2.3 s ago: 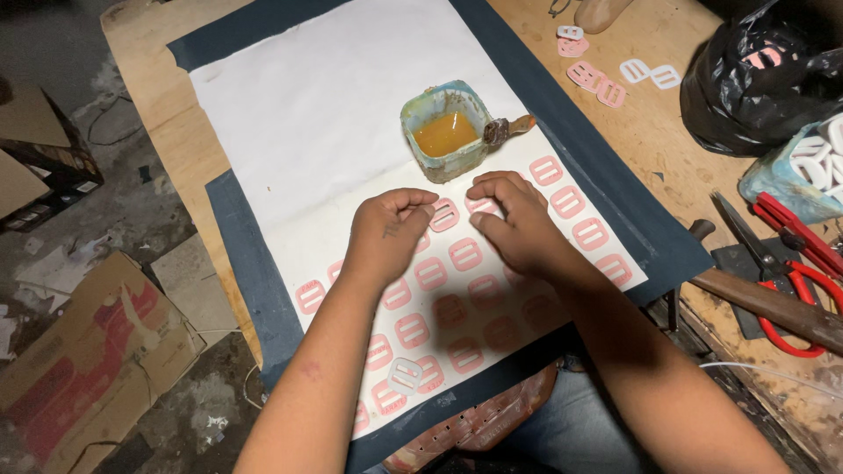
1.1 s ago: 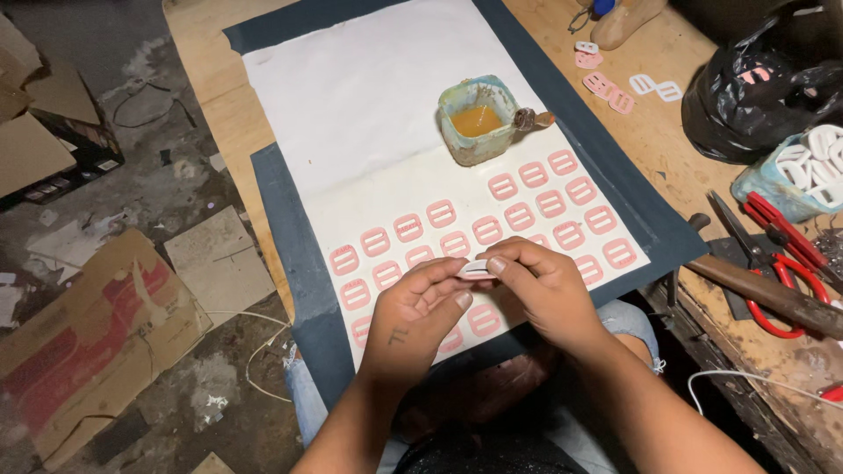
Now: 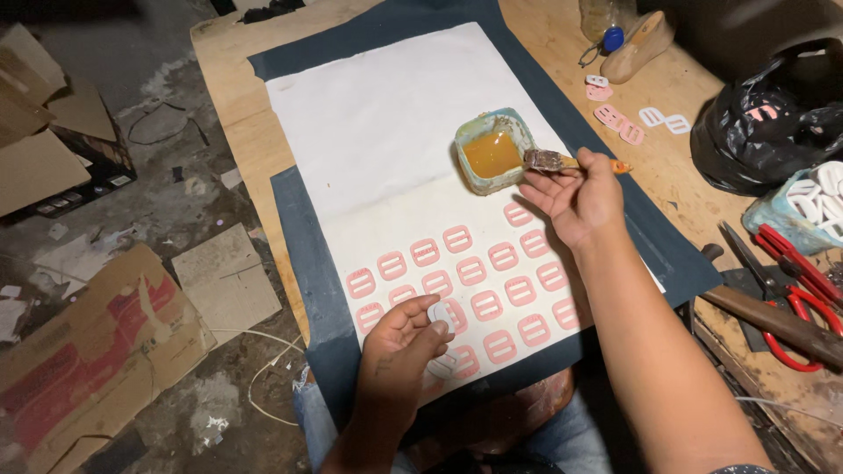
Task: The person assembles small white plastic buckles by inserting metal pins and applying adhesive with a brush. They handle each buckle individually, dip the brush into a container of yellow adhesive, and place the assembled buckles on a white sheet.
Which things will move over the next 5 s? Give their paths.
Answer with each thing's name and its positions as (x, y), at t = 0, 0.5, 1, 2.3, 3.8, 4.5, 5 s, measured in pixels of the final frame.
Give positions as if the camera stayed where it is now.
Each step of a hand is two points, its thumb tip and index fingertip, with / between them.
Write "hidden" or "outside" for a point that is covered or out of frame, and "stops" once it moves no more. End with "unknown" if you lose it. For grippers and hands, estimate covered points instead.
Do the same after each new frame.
orange-handled glue brush: (574, 163) (563, 110) (502, 109) (525, 276) (551, 138) stops
small pink and white buckle: (443, 316) (435, 316) (427, 315) (432, 294) (445, 298) (466, 303) (471, 304)
left hand: (438, 329)/(443, 302) (435, 325)/(433, 304) (428, 326)/(426, 305) (431, 306)/(428, 281) (441, 312)/(438, 281) (456, 322)/(455, 293) (468, 329)/(462, 294)
right hand: (583, 149)/(548, 159) (545, 118)/(546, 98) (493, 124)/(500, 106) (504, 293)/(504, 273) (469, 314)/(464, 299) (479, 305)/(483, 294) (484, 315)/(489, 290)

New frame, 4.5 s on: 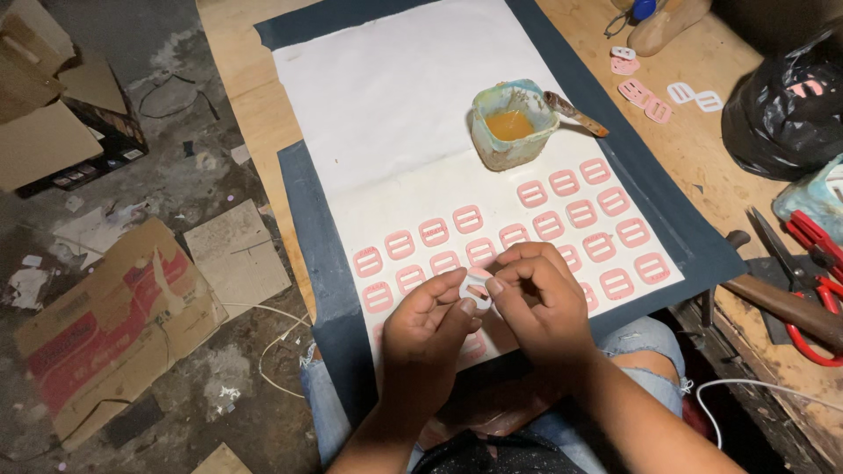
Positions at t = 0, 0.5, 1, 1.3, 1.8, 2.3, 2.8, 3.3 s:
small pink and white buckle: (478, 286) (484, 287) (491, 289) (495, 291) (497, 291) (496, 293) (497, 287) (496, 286)
left hand: (468, 305)/(468, 276) (480, 313)/(474, 276) (478, 309)/(477, 303) (482, 302)/(483, 302) (478, 301)/(481, 303) (481, 305)/(475, 279) (483, 301)/(478, 276) (477, 304)/(478, 291)
right hand: (492, 289)/(496, 278) (497, 299)/(503, 274) (506, 306)/(508, 271) (505, 303)/(503, 269) (510, 305)/(507, 267) (510, 300)/(504, 274) (518, 292)/(516, 271) (528, 287)/(514, 277)

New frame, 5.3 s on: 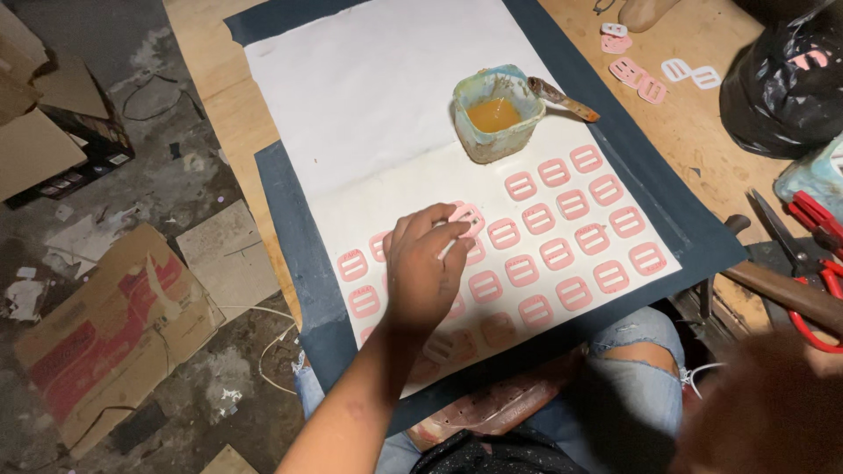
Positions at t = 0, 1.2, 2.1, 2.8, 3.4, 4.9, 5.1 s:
small pink and white buckle: (465, 219) (485, 197) stops
left hand: (467, 245)/(466, 228) (481, 223)/(465, 180) (483, 223)/(470, 182) (478, 224)/(471, 180) (359, 306)/(363, 288) (427, 358)/(438, 332) (413, 360)/(429, 340)

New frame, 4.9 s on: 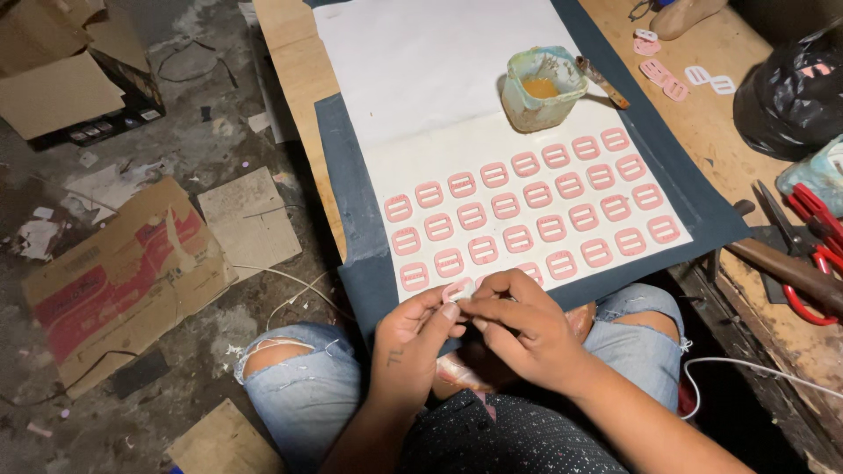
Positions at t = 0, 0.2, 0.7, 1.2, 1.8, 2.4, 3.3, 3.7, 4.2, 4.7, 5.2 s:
orange-handled glue brush: (602, 83) (602, 83) (592, 78) (623, 100) (575, 63) (568, 185) (521, 283) (528, 293) (524, 305) (529, 305) (547, 300)
small pink and white buckle: (461, 292) (456, 307) (459, 347) (460, 331) (454, 327) (436, 285) (437, 278) (444, 280) (444, 285) (453, 283) (457, 287)
left hand: (453, 310)/(462, 291) (438, 312)/(453, 298) (441, 349)/(455, 334) (448, 346)/(456, 322) (444, 327)/(438, 302) (435, 289)/(428, 269) (431, 282)/(428, 265) (439, 287)/(435, 267) (445, 295)/(446, 269) (440, 294)/(444, 276) (442, 296)/(447, 282)
right hand: (488, 320)/(472, 299) (546, 216)/(538, 201) (605, 58)/(594, 90) (634, 82)/(583, 95) (553, 81)/(566, 76) (542, 202)/(531, 201) (490, 297)/(491, 274) (488, 300)/(487, 273) (496, 312)/(483, 289) (501, 310)/(493, 287) (514, 303)/(509, 282)

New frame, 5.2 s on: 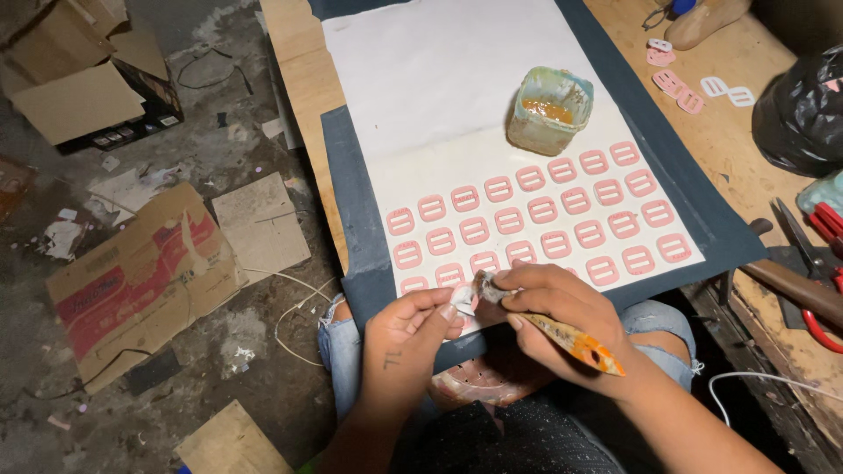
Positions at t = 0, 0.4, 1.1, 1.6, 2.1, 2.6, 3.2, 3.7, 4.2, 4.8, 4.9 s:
orange-handled glue brush: (549, 325) (564, 270) (602, 155) (602, 155) (602, 155) (602, 155) (602, 155) (602, 155) (602, 155) (602, 155) (596, 144)
small pink and white buckle: (462, 302) (450, 291) (445, 291) (465, 302) (468, 304) (478, 308) (481, 307) (488, 308) (480, 310) (460, 305) (465, 311)
left hand: (447, 311)/(452, 296) (433, 302)/(438, 288) (435, 304)/(438, 293) (462, 316)/(460, 304) (455, 310)/(455, 299) (463, 320)/(466, 302) (451, 325)/(469, 301) (467, 327)/(467, 291) (473, 325)/(472, 296) (448, 308)/(450, 292) (451, 312)/(452, 294)
right hand: (518, 322)/(513, 301) (533, 276)/(531, 266) (528, 224)/(520, 222) (480, 312)/(485, 302) (498, 314)/(494, 280) (501, 308)/(493, 301) (505, 304)/(499, 299) (509, 308)/(504, 298) (503, 323)/(497, 309) (590, 194)/(563, 190) (615, 149)/(580, 158)

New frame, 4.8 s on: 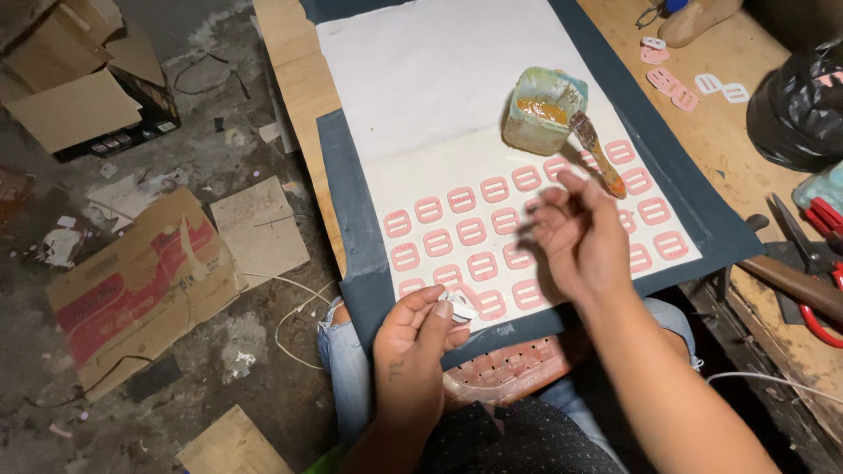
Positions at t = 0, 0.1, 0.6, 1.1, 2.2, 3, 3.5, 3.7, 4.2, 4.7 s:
orange-handled glue brush: (597, 154) (591, 143) (603, 166) (537, 327) (538, 298) (507, 324) (528, 303) (508, 327) (525, 310) (523, 315)
small pink and white buckle: (457, 307) (462, 312) (458, 315) (447, 306) (449, 305) (471, 306) (471, 314) (472, 318) (467, 310) (480, 327)
left hand: (445, 310)/(447, 293) (449, 314)/(450, 295) (443, 314)/(447, 297) (435, 308)/(435, 290) (433, 308)/(434, 291) (458, 318)/(457, 299) (461, 320)/(461, 306) (467, 327)/(468, 314) (453, 318)/(455, 309) (475, 333)/(482, 320)
right hand: (585, 193)/(559, 190) (611, 148)/(576, 157) (612, 161)/(582, 165) (506, 330)/(504, 309) (509, 313)/(507, 297) (494, 332)/(485, 304) (502, 322)/(499, 306) (497, 334)/(491, 313) (494, 326)/(495, 316) (493, 327)/(498, 321)

